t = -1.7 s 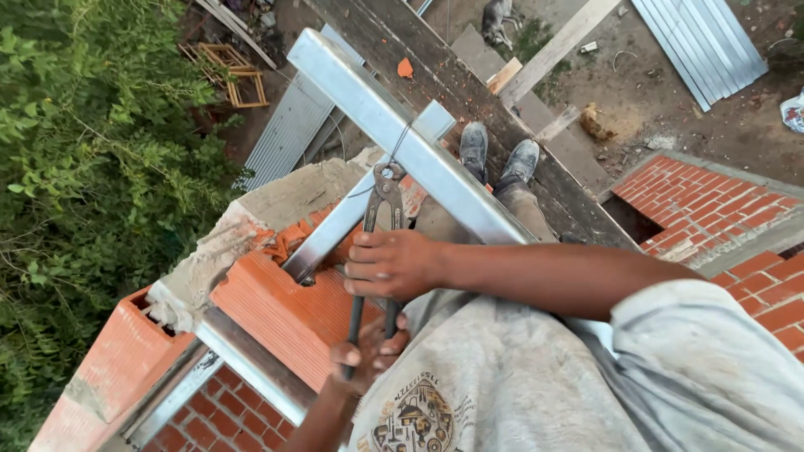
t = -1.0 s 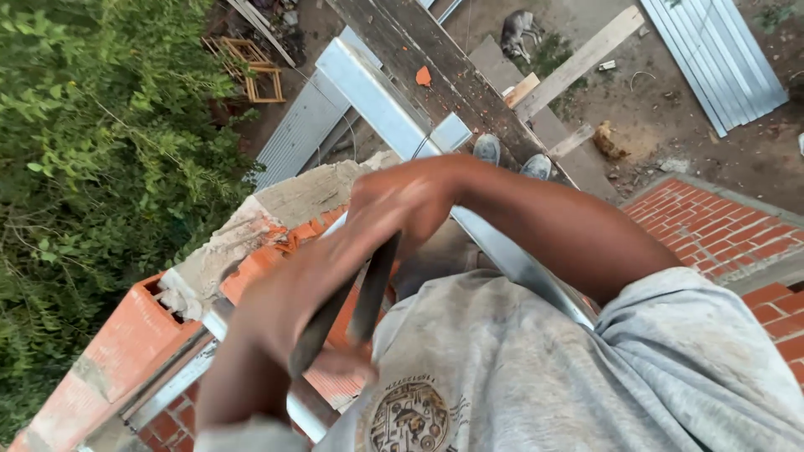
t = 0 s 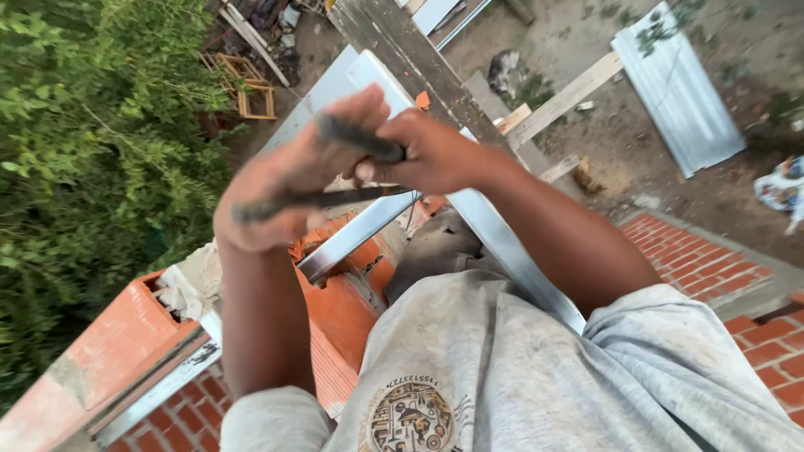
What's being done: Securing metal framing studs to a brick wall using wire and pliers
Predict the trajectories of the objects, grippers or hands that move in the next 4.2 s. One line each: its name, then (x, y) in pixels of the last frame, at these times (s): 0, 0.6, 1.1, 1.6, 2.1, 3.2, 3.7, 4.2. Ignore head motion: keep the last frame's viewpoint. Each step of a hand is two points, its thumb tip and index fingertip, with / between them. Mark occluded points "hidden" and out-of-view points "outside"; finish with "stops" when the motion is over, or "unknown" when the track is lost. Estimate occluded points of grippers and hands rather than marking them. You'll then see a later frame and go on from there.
long black-handled pincer pliers: (358, 169) (293, 214) (369, 110) (331, 159) (288, 216) (288, 256) (244, 255) (49, 418)
left hand: (325, 216)/(355, 99) (269, 270)/(282, 182) (348, 107)/(341, 107) (381, 82)/(377, 104) (248, 194)/(226, 180) (183, 214)/(214, 243) (161, 203)/(200, 234) outside/(97, 438)
right hand: (362, 177)/(364, 177) (326, 190)/(297, 158) (367, 171)/(369, 104) (379, 140)/(371, 110) (359, 204)/(300, 182) (340, 269)/(310, 254) (316, 288)/(308, 287) (165, 299)/(162, 300)

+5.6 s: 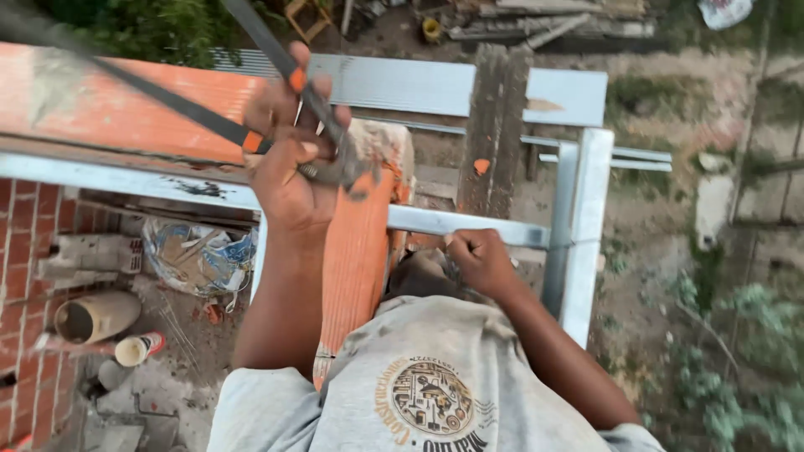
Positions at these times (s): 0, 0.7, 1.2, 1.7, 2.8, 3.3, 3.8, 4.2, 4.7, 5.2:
long black-handled pincer pliers: (270, 113) (147, 85) (210, 104) (265, 121) hidden hidden hidden hidden hidden hidden
left hand: (306, 135)/(276, 107) (196, 101)/(134, 80) (247, 81)/(249, 59) (501, 190)/(497, 195) (510, 222)/(504, 216) (564, 232)/(541, 246) (466, 257)/(486, 231) (468, 242)/(487, 216) (499, 232)/(511, 211) (546, 224)/(554, 205)
right hand: (446, 241)/(452, 263) (387, 231)/(416, 247) (572, 291)/(566, 303) (592, 254)/(546, 251) (595, 237)/(549, 241) (576, 239)/(537, 239) (587, 230)/(543, 227) (592, 237)/(545, 238) (532, 254)/(530, 271) (474, 272)/(476, 282)

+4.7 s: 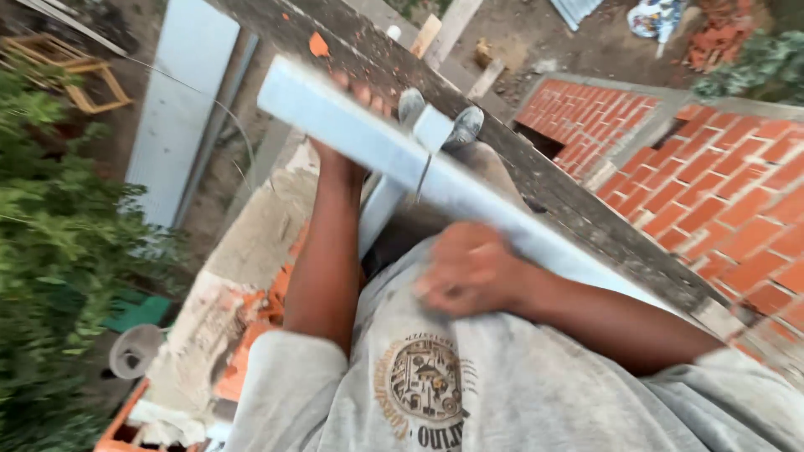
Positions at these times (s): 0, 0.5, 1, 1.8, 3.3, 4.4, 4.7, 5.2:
left hand: (401, 121)/(384, 86) (419, 62)/(400, 28) (419, 54)/(404, 26) (402, 45)/(392, 26) (364, 40)/(370, 36) (317, 69)/(336, 67) (263, 139)/(247, 135) outside
right hand: (419, 259)/(439, 267) (422, 232)/(434, 232) (408, 246)/(422, 250) (414, 239)/(420, 241) (415, 257)/(426, 263) (417, 273)/(438, 272) (451, 300)/(460, 291) (457, 278)/(469, 268)

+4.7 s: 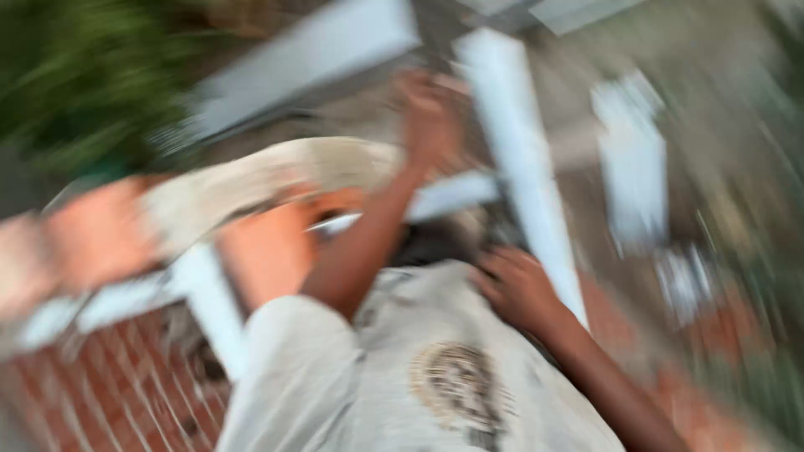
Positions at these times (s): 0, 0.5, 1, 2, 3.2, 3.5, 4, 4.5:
long black-handled pincer pliers: hidden hidden (208, 343) (506, 255) (511, 248) (493, 298) (606, 335) (606, 271)
left hand: (439, 89)/(425, 82) (103, 257)/(91, 258) (221, 346)/(269, 287) (502, 187)/(518, 158) (505, 120)/(516, 107) (505, 113)/(531, 111) (516, 83)/(554, 93) (528, 60)/(562, 67)
right hand: (476, 283)/(485, 285) (488, 275)/(498, 279) (430, 322)/(454, 280) (492, 279)/(519, 257) (504, 278)/(530, 257) (500, 340)/(515, 300) (604, 376)/(606, 321) (584, 312)/(601, 291)

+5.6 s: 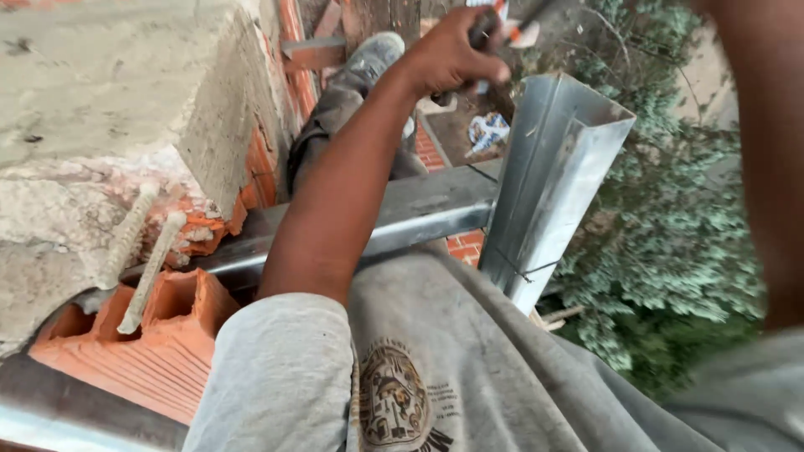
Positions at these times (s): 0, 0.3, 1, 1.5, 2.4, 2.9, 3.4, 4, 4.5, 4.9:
long black-handled pincer pliers: (500, 28) (473, 42) (484, 56) (480, 71) (491, 60) (496, 61) (502, 78) (486, 247) (520, 271) outside
left hand: (509, 77)/(494, 46) (483, 93)/(471, 71) (492, 125)/(482, 123) (440, 145)/(443, 152) (460, 165)/(452, 179) (459, 169)/(454, 188) (458, 166)/(454, 190) (442, 136)/(457, 148) (473, 122)/(513, 127) (473, 101)/(481, 106)

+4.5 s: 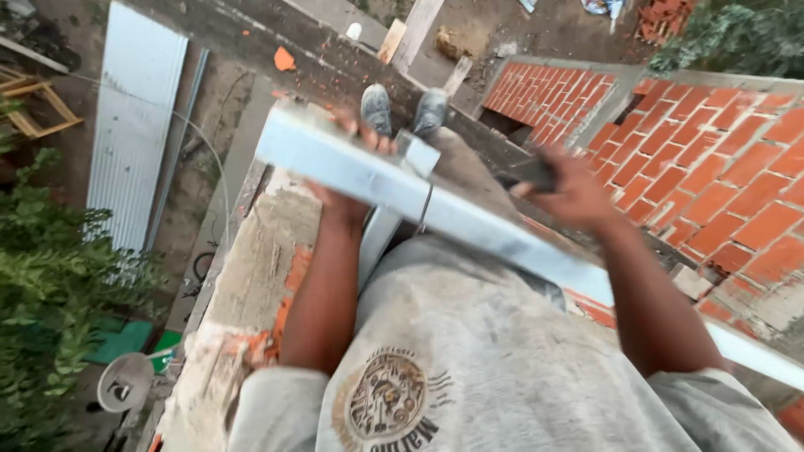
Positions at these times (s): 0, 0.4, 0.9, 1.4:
long black-handled pincer pliers: (528, 178) (627, 380) (510, 328) (443, 244)
left hand: (303, 167)/(342, 131) (301, 152)/(323, 139) (443, 256)/(442, 252) (434, 228)/(418, 220)
right hand: (531, 203)/(532, 172) (685, 386)/(680, 366) (569, 396)/(550, 374) (447, 268)/(435, 228)

